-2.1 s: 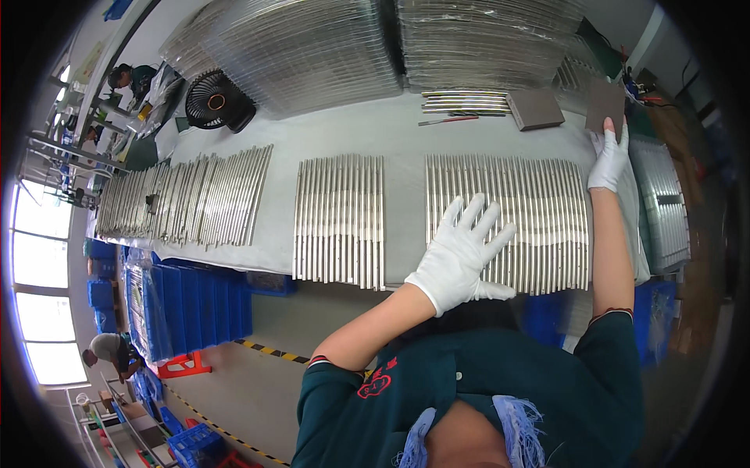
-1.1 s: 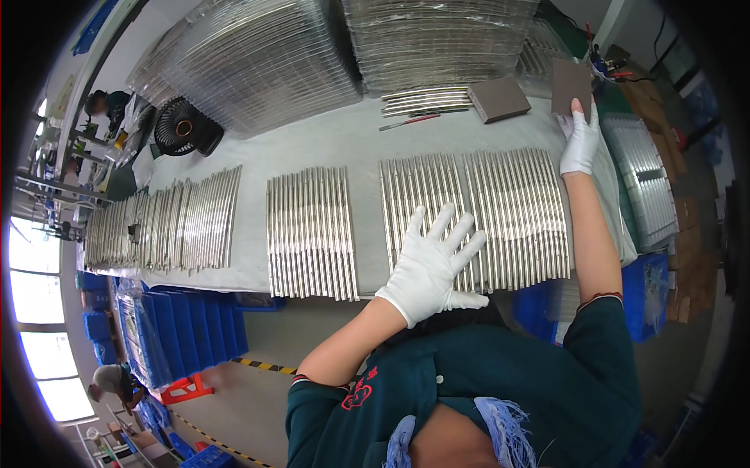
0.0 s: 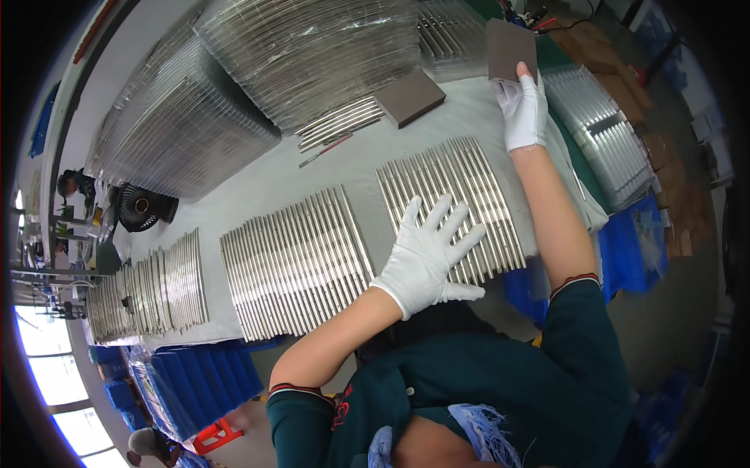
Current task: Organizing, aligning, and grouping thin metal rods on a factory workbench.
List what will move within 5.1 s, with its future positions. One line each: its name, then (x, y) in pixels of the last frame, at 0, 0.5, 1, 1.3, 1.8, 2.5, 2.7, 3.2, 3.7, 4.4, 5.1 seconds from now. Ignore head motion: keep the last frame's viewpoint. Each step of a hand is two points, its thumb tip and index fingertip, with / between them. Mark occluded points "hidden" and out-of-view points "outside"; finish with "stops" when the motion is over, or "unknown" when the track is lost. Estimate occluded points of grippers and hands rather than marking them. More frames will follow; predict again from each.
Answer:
thin brown sanding pad: (511, 51) (510, 51) (484, 58) (489, 65) (492, 79) stops
large bunch of metal rods: (293, 263) (293, 263) (293, 263) (318, 255) (323, 252) (329, 252) (331, 251) (335, 255) (324, 259) (312, 261) (314, 262)
medium bunch of metal rods: (451, 211) (478, 200) (437, 221) (422, 232) (422, 232) (461, 226) (457, 227) (457, 230) (465, 211) (424, 235) (446, 223)
left hand: (478, 295)/(477, 224) (520, 294)/(520, 221) (468, 314)/(464, 238) (324, 283)/(283, 237) (269, 274)/(240, 256) unknown
right hand: (519, 62)/(518, 56) (518, 61)/(517, 55) (488, 66)/(507, 49) (490, 75)/(511, 51) (397, 141)/(393, 86) (422, 201)/(397, 164) (402, 213)/(376, 174) (415, 212)/(385, 174) (338, 261)/(303, 222) (381, 245)/(350, 206) (403, 239)/(371, 193)

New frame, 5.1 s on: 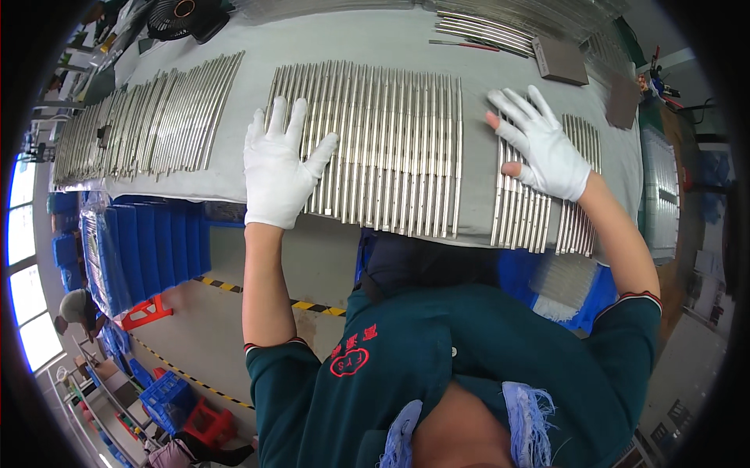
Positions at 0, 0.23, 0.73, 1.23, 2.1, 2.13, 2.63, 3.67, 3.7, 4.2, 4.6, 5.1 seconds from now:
large bunch of metal rods: (369, 146) (369, 145) (356, 147) (328, 140) (316, 143) (316, 143) (331, 144) (400, 148) (399, 148) (405, 149) (410, 149) (413, 149)
medium bunch of metal rods: (527, 181) (547, 184) (532, 172) (532, 172) (532, 172) (532, 172) (532, 172) (535, 174) (534, 176) (538, 179) (540, 180) (547, 176)
left hand: (329, 139)/(297, 102) (333, 136)/(298, 100) (335, 137)/(302, 100) (330, 137)/(298, 102) (231, 116)/(249, 92) (217, 121)/(239, 93) (196, 128)/(226, 97) (254, 101)/(296, 81) (254, 101)/(297, 82) unknown
right hand: (498, 172)/(486, 112) (460, 157)/(443, 88) (380, 135)/(366, 79) (424, 144)/(407, 89) (421, 117)/(406, 57) (394, 116)/(378, 58) (291, 137)/(268, 106) (559, 178)/(563, 125) (566, 175)/(570, 126) (515, 225)/(518, 158) (494, 260)/(491, 203) (512, 264)/(504, 186)

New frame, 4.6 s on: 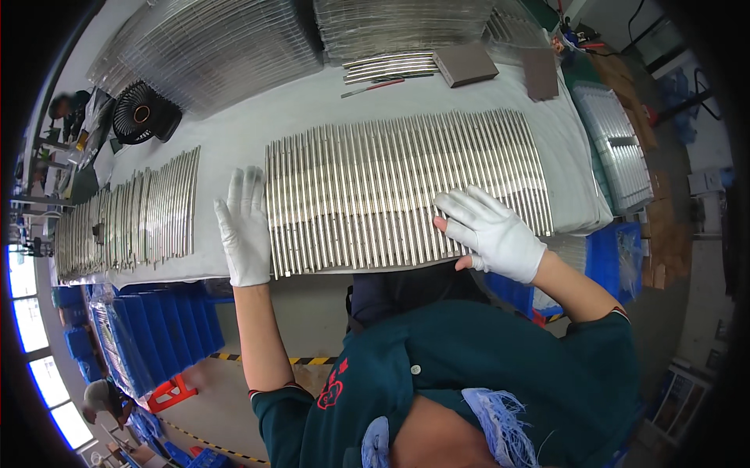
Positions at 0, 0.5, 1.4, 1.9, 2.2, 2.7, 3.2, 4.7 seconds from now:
large bunch of metal rods: (354, 197) (353, 196) (349, 199) (348, 193) (349, 196) (334, 210) (330, 212) (276, 218)
left hand: (212, 200)/(242, 170) (268, 183)/(278, 164) unknown
right hand: (459, 270)/(436, 221) (466, 269)/(439, 202) (323, 143)/(328, 123) (333, 143)/(341, 118) (329, 144)/(325, 118) (283, 190)/(261, 169) (282, 183)/(258, 162) (361, 153)/(338, 114)

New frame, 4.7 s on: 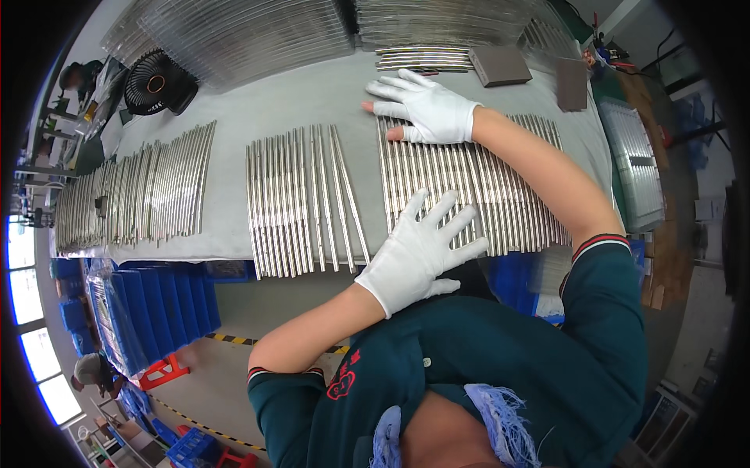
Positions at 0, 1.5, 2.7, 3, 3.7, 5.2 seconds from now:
large bunch of metal rods: (293, 201) (330, 191) (341, 194) (341, 194) (341, 194) (381, 188)
left hand: (457, 286)/(482, 240) (401, 285)/(415, 233) (529, 276)/(561, 248) unknown
right hand: (388, 142)/(366, 100) (479, 113)/(466, 59) (469, 121)/(455, 77) (437, 123)/(421, 82) (484, 119)/(473, 76) (437, 190)/(417, 131)

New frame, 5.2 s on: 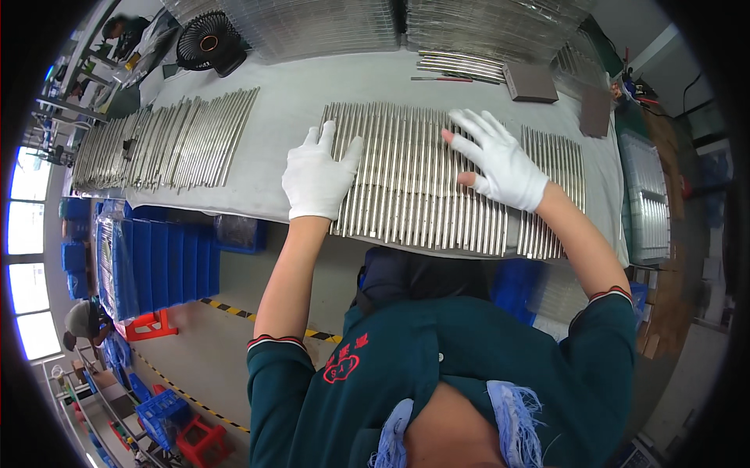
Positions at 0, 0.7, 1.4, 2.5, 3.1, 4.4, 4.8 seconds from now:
large bunch of metal rods: (404, 175) (395, 171) (388, 196) (413, 75) (350, 73) (329, 161) (339, 160)
left hand: (358, 144)/(328, 124) (387, 111)/(386, 101) (352, 156)/(358, 128) (428, 71)/(424, 47) (380, 79)/(366, 60) (326, 130)/(309, 101) (343, 233)/(322, 166)
right hand: (455, 184)/(446, 130) (386, 121)/(398, 95) (417, 176)/(422, 119) (400, 104)/(396, 76) (351, 134)/(347, 113) (340, 250)/(321, 191) (363, 195)/(348, 149)

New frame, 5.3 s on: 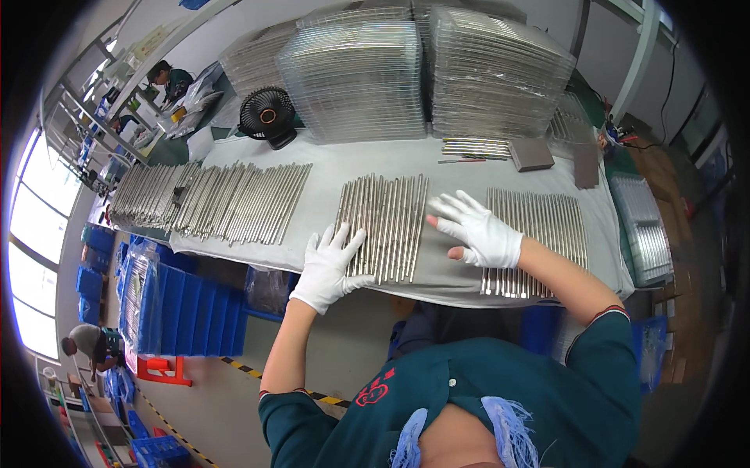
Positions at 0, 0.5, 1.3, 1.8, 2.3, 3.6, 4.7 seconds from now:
medium bunch of metal rods: (527, 240) (530, 245) (493, 245) (481, 267) (477, 263) (471, 187) (438, 240)
left hand: (375, 281)/(358, 229) (529, 277)/(537, 229) (474, 191)/(472, 186) (467, 212)/(468, 201) (465, 298)/(492, 277) (493, 197)/(477, 167) (478, 239)/(473, 193)
right hand: (446, 260)/(429, 216) (548, 265)/(541, 225) (477, 195)/(481, 187) (482, 218)/(483, 207) (519, 289)/(505, 260) (449, 244)/(437, 210) (513, 206)/(515, 185)

